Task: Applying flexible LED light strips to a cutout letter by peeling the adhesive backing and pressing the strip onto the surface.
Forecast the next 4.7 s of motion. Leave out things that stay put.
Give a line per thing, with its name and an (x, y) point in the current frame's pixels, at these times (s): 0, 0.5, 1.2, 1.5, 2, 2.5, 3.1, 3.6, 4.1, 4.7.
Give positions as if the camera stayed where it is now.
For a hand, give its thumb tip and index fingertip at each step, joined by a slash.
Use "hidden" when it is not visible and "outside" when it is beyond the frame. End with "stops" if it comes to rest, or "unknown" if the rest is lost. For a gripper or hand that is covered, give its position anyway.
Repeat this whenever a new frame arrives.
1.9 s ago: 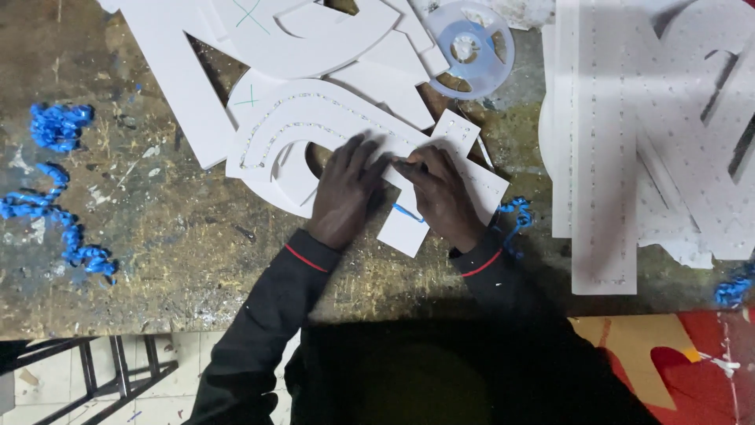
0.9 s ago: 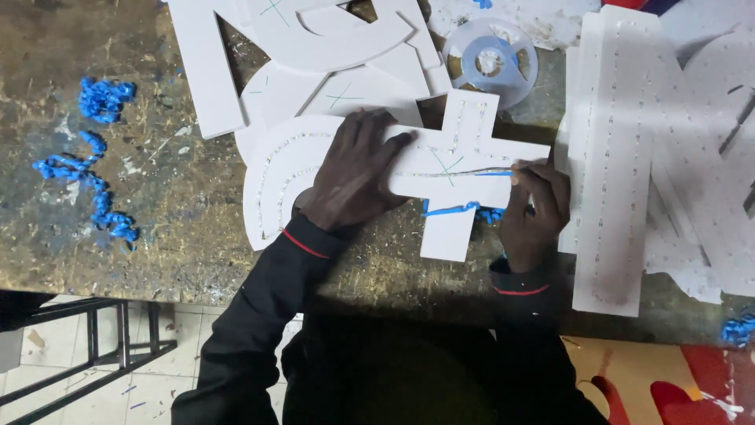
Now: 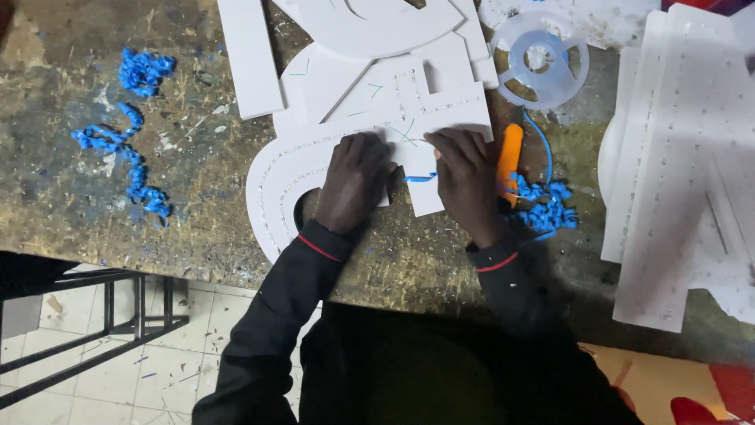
flexible white LED strip: (408, 141) (402, 141) (391, 147) (391, 147) (393, 149) (410, 142) (419, 143) (413, 148) (415, 155) (420, 179)
curly blue adhesive backing tangle: (543, 205) (543, 205) (543, 205) (543, 205) (543, 205) (543, 205) (543, 205) (543, 205) (543, 205) (524, 200)
left hand: (398, 165)/(397, 147) (391, 168)/(379, 134) (365, 171)/(352, 157) (367, 171)/(359, 156) (366, 172)/(362, 164) (405, 171)/(408, 148) (414, 147)/(413, 144) (413, 141)/(412, 144) (418, 141)/(410, 142) (422, 147)/(410, 141)
right hand: (440, 150)/(426, 139) (428, 135)/(417, 136) (439, 139)/(418, 143) (433, 139)/(419, 147) (423, 141)/(422, 152) (430, 143)/(420, 152) (429, 139)/(425, 138) (417, 158)/(414, 155) (423, 179)/(418, 167) (433, 221)/(421, 204)

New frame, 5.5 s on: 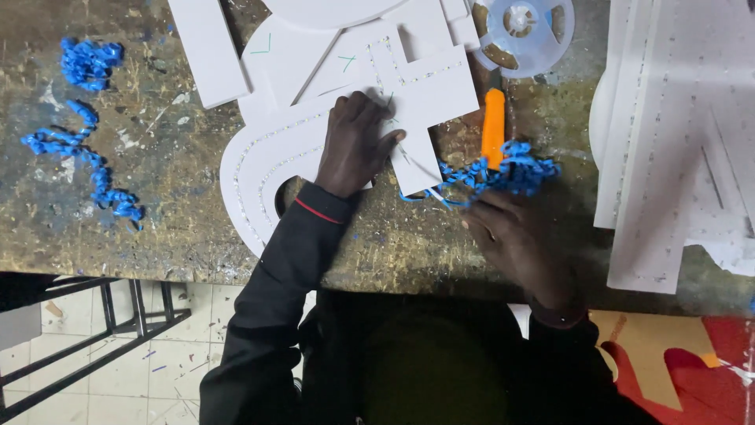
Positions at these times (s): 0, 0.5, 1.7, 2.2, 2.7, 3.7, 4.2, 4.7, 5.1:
white foam letter f cutout: (336, 125) (336, 125) (336, 125) (336, 125) (343, 124) (340, 124) (342, 126) (341, 124) (342, 110)
flexible white LED strip: (415, 165) (407, 157) (400, 156) (416, 177) (421, 178) (419, 176) (422, 174) (426, 164) (429, 151)
left hand: (406, 131)/(391, 118) (407, 141)/(397, 125) (406, 139)/(397, 117) (413, 161)/(413, 155) (410, 176)/(414, 171) (412, 177)/(418, 171) (414, 180)/(418, 181) (416, 177)/(424, 154) (418, 162)/(424, 140)
right hand: (463, 222)/(462, 219) (415, 174)/(414, 171) (407, 185)/(399, 169) (425, 190)/(419, 179) (419, 195)/(417, 175) (437, 184)/(422, 180) (424, 180)/(424, 172) (426, 181)/(423, 150) (426, 167)/(422, 135)

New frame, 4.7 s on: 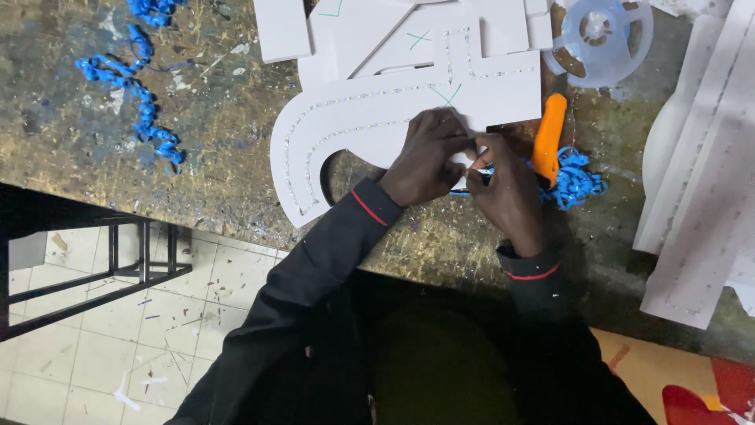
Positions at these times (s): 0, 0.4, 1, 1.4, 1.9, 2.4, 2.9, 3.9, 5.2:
white foam letter f cutout: (395, 105) (398, 91) (404, 74) (400, 80) (400, 79) stops
flexible white LED strip: (472, 161) (478, 147) (472, 143) (463, 149) (460, 156) (458, 155) (419, 92) stops
short thin purple-blue wire: (171, 67) (171, 67) (171, 67) (171, 67) (171, 67) (171, 67) (226, 66) (375, 62) (437, 119)
left hand: (460, 171)/(474, 151) (465, 157)/(477, 136) (474, 140)/(472, 134) (457, 142)/(463, 142) (460, 140)/(465, 140) (460, 147)/(462, 139) (352, 123)/(364, 91) (341, 28)/(344, 35) (430, 111)/(435, 105)
right hand: (471, 177)/(475, 145) (474, 163)/(477, 130) (476, 152)/(472, 131) (474, 157)/(468, 150) (464, 166)/(468, 157) (467, 177)/(455, 168) (382, 132)/(373, 119) (443, 108)/(428, 107) (439, 133)/(436, 133)

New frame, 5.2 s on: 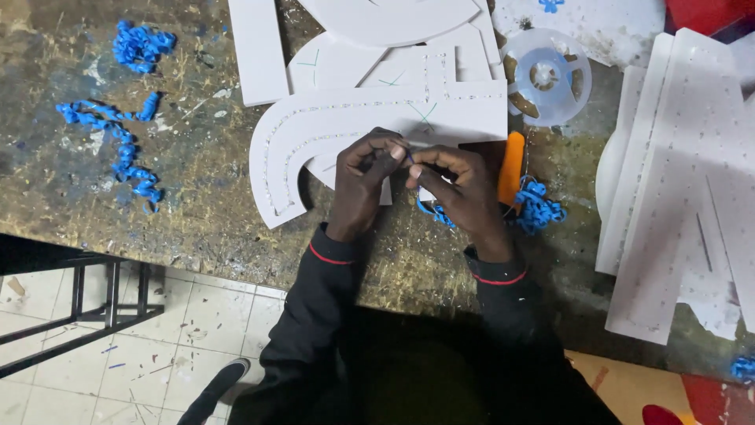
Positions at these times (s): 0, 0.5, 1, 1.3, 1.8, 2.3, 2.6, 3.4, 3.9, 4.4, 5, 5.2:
short thin purple-blue wire: (408, 156) (411, 156) (395, 181) (381, 182) (395, 183) (389, 197) (377, 193) (371, 203) (355, 188) (361, 191) (358, 177) (358, 174)
left hand: (401, 148)/(405, 143) (402, 163)/(403, 147) (384, 157)/(382, 152) (384, 154)/(381, 150) (394, 160)/(385, 153) (384, 160)/(372, 156) (376, 157)/(370, 158) (387, 166)/(383, 165) (374, 156)/(377, 158) (388, 163)/(392, 164) (377, 157)/(382, 157) (380, 153)/(384, 154)
right hand: (410, 168)/(408, 168) (414, 153)/(412, 151) (393, 144)/(388, 144) (388, 145)/(386, 147) (390, 141)/(394, 144) (390, 146)/(393, 149) (387, 154)/(382, 149) (392, 154)/(387, 151) (386, 155)/(380, 147) (390, 162)/(390, 159) (398, 155)/(388, 143) (402, 147)/(404, 130)

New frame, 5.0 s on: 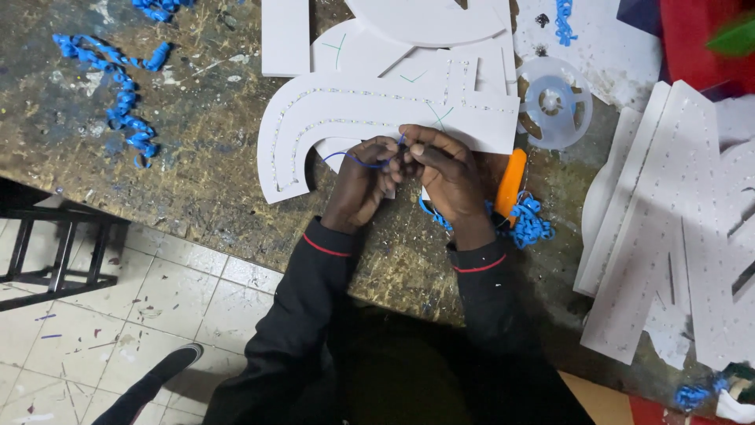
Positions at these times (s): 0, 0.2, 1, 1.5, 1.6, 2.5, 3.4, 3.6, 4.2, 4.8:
short thin purple-blue wire: (375, 164) (373, 162) (378, 183) (382, 179) (383, 178) (390, 208) (372, 185) (359, 170) (360, 152) (361, 156)
left hand: (392, 149)/(397, 150) (395, 146)/(398, 148) (407, 149)/(406, 150) (409, 149)/(410, 150) (410, 154)/(410, 156) (405, 156)/(409, 153) (400, 145)/(399, 147) (386, 135)/(387, 137) (376, 135)/(383, 130) (377, 131)/(378, 128)
right hand: (415, 150)/(406, 137) (421, 143)/(424, 127) (420, 135)/(416, 140) (423, 140)/(417, 141) (418, 143)/(415, 144) (424, 149)/(422, 151) (415, 143)/(412, 141) (416, 142)/(414, 122) (414, 148)/(411, 141) (387, 131)/(379, 129)

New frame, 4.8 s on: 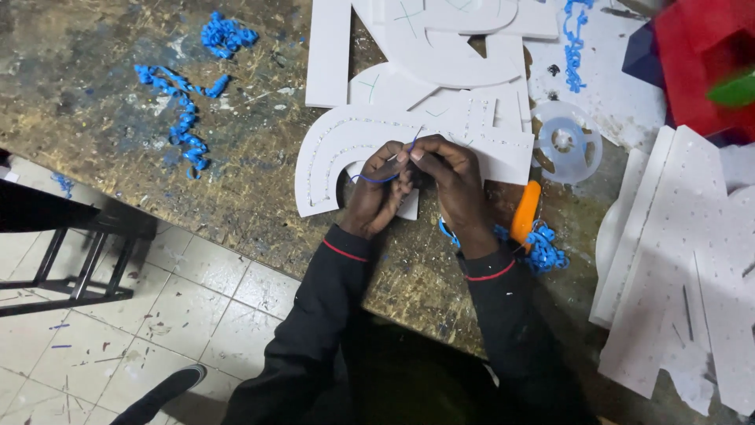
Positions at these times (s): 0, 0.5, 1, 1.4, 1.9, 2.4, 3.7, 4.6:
short thin purple-blue wire: (389, 177) (389, 169) (409, 149) (433, 153) (418, 141) (424, 154) (447, 129) (426, 150)
left hand: (405, 156)/(405, 154) (404, 147)/(404, 146) (422, 151)/(419, 156) (394, 160)/(392, 138) (404, 119)/(403, 125) (385, 130)/(392, 137) (402, 145)/(406, 152) (268, 101)/(261, 79)
right hand: (415, 155)/(408, 153) (408, 140)/(406, 141) (422, 131)/(418, 134) (432, 128)/(426, 129) (421, 140)/(418, 145) (430, 136)/(428, 139) (460, 111)/(459, 110) (448, 132)/(443, 123)

